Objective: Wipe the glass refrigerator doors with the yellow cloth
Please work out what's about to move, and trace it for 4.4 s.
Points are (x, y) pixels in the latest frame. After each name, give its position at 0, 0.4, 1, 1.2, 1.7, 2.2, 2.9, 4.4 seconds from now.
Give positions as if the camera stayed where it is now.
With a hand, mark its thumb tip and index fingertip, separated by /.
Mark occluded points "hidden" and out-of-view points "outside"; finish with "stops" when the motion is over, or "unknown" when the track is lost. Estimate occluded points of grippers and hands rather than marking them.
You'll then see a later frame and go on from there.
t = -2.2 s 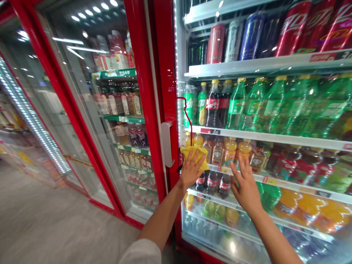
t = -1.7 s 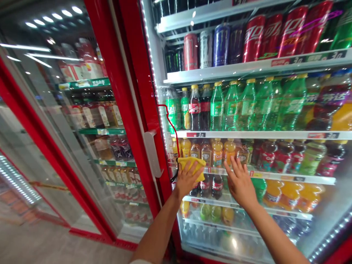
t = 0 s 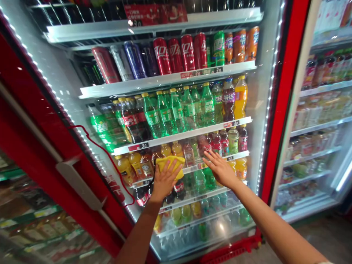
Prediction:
yellow cloth: (171, 166) (192, 169) (205, 164) (203, 142) (215, 141) (234, 146) (253, 142) (254, 125)
left hand: (178, 178)/(183, 166) (195, 179)/(202, 168) (208, 174)/(216, 163) (216, 153)/(215, 138) (222, 154)/(230, 140) (235, 157)/(245, 147) (254, 151)/(264, 143) (257, 135)/(266, 123)
right hand: (215, 168)/(201, 159) (223, 168)/(208, 161) (242, 162)/(228, 156) (245, 160)/(232, 154) (254, 158)/(242, 151) (265, 156)/(249, 149) (279, 156)/(264, 149) (278, 133)/(281, 115)

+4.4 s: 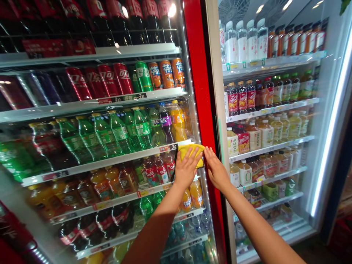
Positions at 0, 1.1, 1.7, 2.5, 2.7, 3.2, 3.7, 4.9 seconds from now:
yellow cloth: (191, 155) (153, 157) (142, 177) (108, 177) (126, 189) (110, 196) (90, 194) (31, 220)
left hand: (194, 166)/(201, 154) (169, 168)/(164, 152) (154, 188)/(154, 173) (126, 187)/(119, 172) (131, 203)/(134, 188) (116, 211)/(119, 196) (105, 207)/(102, 190) (57, 224)/(45, 207)
right hand: (210, 166)/(205, 149) (195, 166)/(190, 151) (167, 175)/(159, 159) (153, 188)/(141, 170) (152, 190)/(139, 173) (133, 197)/(115, 181) (114, 193)/(89, 181) (79, 212)/(41, 205)

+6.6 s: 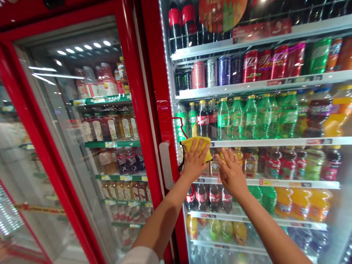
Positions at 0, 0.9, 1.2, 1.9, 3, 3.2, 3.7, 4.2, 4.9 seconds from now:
yellow cloth: (197, 149) (200, 143) (194, 154) (189, 130) (184, 122) (201, 120) (204, 144) (203, 155) (217, 141)
left hand: (204, 162)/(209, 145) (175, 159)/(173, 144) (170, 163)/(167, 149) (170, 162)/(167, 147) (169, 157)/(166, 143) (171, 152)/(168, 138) (168, 153)/(169, 139) (168, 153)/(169, 140) (191, 156)/(192, 142)
right hand: (224, 169)/(218, 154) (186, 149)/(179, 137) (184, 164)/(173, 162) (180, 141)/(170, 138) (176, 137)/(165, 133) (185, 133)/(182, 119) (190, 146)/(184, 135) (189, 157)/(185, 147) (206, 147)/(198, 138)

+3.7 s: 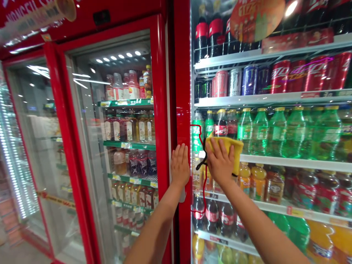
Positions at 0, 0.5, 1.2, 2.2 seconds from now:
yellow cloth: (224, 155) (221, 168) (240, 153) (292, 157)
left hand: (183, 160)/(187, 146) (183, 160)/(187, 146) (208, 166)/(210, 151) (237, 171)/(242, 154)
right hand: (207, 156)/(203, 143) (205, 167)/(202, 156) (225, 159)/(218, 148) (269, 160)/(270, 146)

